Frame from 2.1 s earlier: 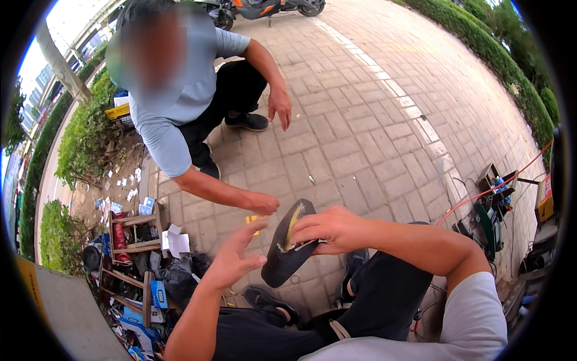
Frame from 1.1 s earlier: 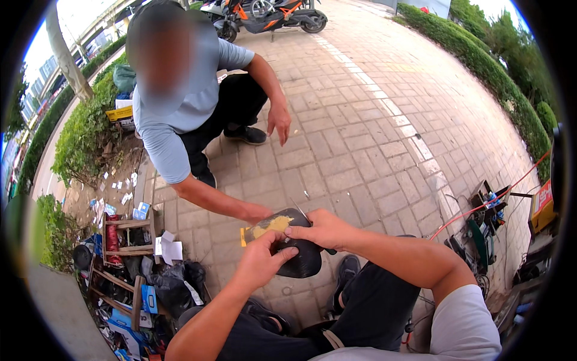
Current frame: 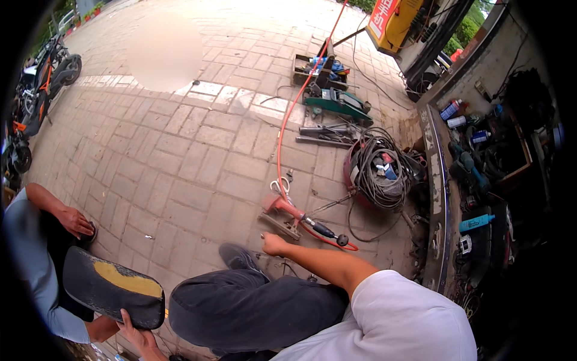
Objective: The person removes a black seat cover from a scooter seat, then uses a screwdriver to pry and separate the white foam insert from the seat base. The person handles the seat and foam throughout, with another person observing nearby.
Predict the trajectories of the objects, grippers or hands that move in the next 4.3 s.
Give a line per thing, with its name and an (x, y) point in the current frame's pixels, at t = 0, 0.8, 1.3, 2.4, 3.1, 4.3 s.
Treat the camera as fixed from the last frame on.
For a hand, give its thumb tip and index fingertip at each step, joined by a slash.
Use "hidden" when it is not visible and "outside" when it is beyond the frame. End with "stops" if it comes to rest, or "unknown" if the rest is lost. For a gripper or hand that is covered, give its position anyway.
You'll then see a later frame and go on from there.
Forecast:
black scooter seat with white ribbed base: (114, 287) (119, 306) (136, 302) (160, 291) (127, 313) (186, 360)
green-handled screwdriver: hidden (267, 252) hidden hidden hidden (233, 325)
left hand: (120, 308)/(116, 300) (136, 318)/(132, 304) (153, 317)/(163, 288) (156, 316)/(158, 315) (124, 354)/(123, 350) outside/(146, 353)
right hand: (262, 246)/(261, 236) (208, 244)/(201, 229) (133, 266)/(138, 267) (273, 236)/(274, 224) (277, 244)/(279, 234) (234, 343)/(218, 343)

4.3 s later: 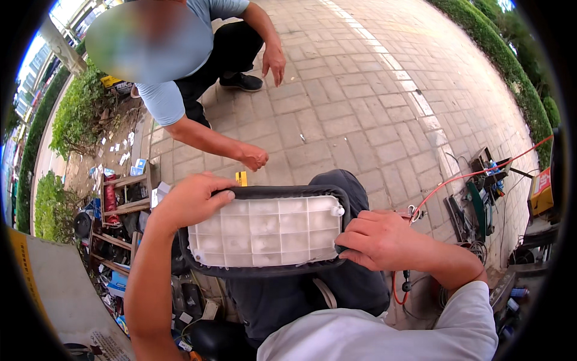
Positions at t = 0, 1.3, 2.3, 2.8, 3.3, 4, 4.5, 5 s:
black scooter seat with white ribbed base: (265, 231) (262, 217) (261, 220) (258, 219) (257, 221) (261, 219) (258, 207) (260, 206)
green-handled screwdriver: (342, 248) (343, 239) (329, 239) (321, 236) (320, 235) (336, 261) (336, 235) (335, 250)
left hand: (231, 201)/(235, 188) (279, 262)/(282, 257) (278, 264)/(276, 260) (276, 265)/(274, 262) (277, 266)/(273, 262) (282, 268)/(280, 259) (290, 246)/(288, 238) (289, 244)/(288, 239)
right hand: (348, 258)/(346, 245) (353, 252)/(342, 241) (336, 237)/(336, 227) (340, 237)/(324, 225) (336, 231)/(322, 225) (336, 265)/(341, 257) (337, 238)/(344, 233) (332, 260)/(338, 248)

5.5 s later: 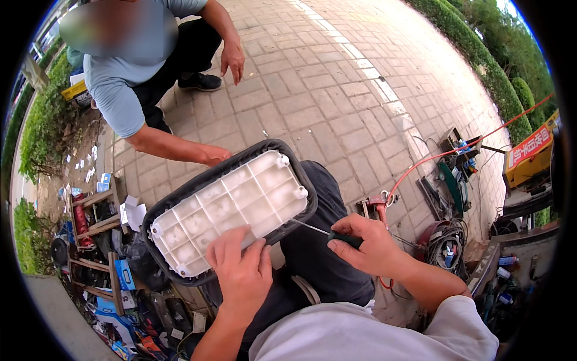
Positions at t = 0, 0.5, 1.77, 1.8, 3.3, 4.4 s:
green-handled screwdriver: (330, 235) (327, 223) (317, 239) (319, 238) (309, 240) (309, 246)
left hand: (265, 251)/(261, 244) (266, 254)/(263, 245) (265, 248)/(266, 228) (265, 249)/(266, 228) (261, 238)/(261, 222) (270, 243)/(264, 225)
right hand: (332, 245)/(335, 230) (337, 230)/(335, 222) (318, 252)/(320, 235) (320, 250)/(323, 235) (311, 252)/(314, 236) (308, 256)/(314, 241)

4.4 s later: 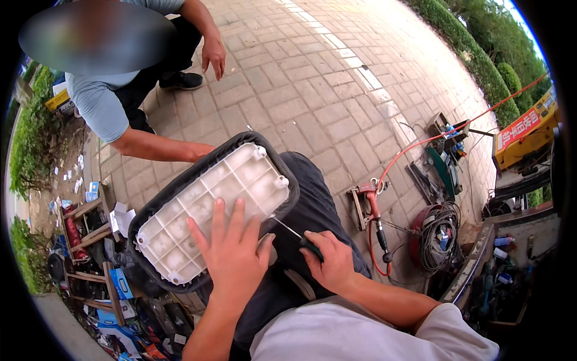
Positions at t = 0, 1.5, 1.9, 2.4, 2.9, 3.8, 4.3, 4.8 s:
green-handled screwdriver: (303, 239) (297, 210) (297, 217) (306, 216) (301, 219) (292, 222) (300, 223) (319, 214)
left hand: (263, 239)/(255, 221) (265, 222)/(265, 218) (263, 221)/(262, 217) (268, 226)/(264, 223) (265, 229)/(262, 224) (261, 220)/(258, 218) (262, 218)/(258, 212) (271, 220)/(266, 210)
right hand: (302, 249)/(307, 234) (326, 213)/(323, 208) (322, 231)/(311, 220) (330, 228)/(322, 221) (310, 213)/(306, 208) (305, 241)/(294, 225) (310, 236)/(303, 224) (326, 227)/(320, 214)

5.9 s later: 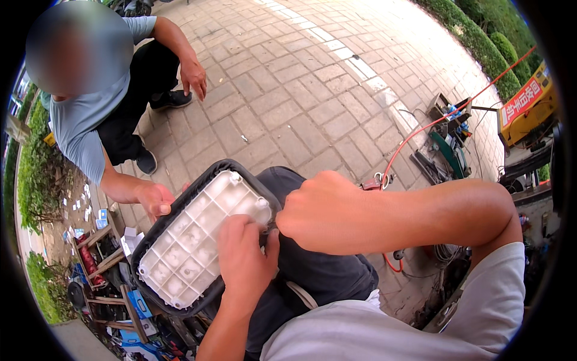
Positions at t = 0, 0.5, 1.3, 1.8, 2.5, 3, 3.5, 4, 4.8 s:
green-handled screwdriver: hidden hidden (284, 224) (284, 225) (286, 228) (299, 229) (322, 225) (330, 209) (330, 230)
left hand: (270, 236)/(262, 232) (264, 237)/(259, 234) (266, 239)/(260, 234) (262, 241)/(261, 232) (257, 238)/(256, 233) (270, 235)/(259, 231) (287, 216)/(280, 213) (289, 217)/(278, 215) (280, 251)/(274, 246)
right hand: (310, 229)/(313, 224) (298, 243)/(291, 233) (313, 245)/(308, 236) (311, 245)/(305, 231) (300, 245)/(290, 228) (311, 244)/(303, 234) (327, 234)/(323, 217) (348, 218)/(339, 198) (344, 242)/(343, 229)

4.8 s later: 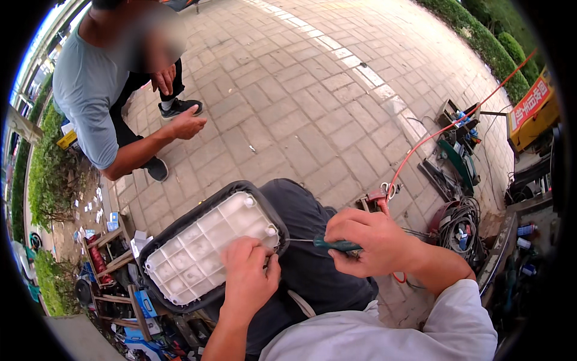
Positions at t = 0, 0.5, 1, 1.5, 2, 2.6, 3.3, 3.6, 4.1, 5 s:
green-handled screwdriver: (321, 242) (297, 241) (301, 237) (316, 248) (306, 268) (303, 271) (313, 263) (327, 241) (302, 242) (295, 240)
left hand: (277, 260)/(271, 255) (282, 255)/(275, 253) (276, 260)/(271, 258) (273, 260)/(269, 260) (271, 257)/(266, 257) (270, 255)/(265, 254) (271, 253)/(265, 254) (280, 248)/(271, 250) (280, 257)/(272, 262) (276, 255)/(272, 258)
right hand: (335, 254)/(333, 242) (320, 254)/(314, 248) (314, 246)/(310, 231) (326, 257)/(328, 245) (319, 287)/(310, 270) (303, 292)/(299, 273) (320, 280)/(318, 260) (337, 257)/(332, 236) (327, 261)/(321, 250) (313, 255)/(302, 242)

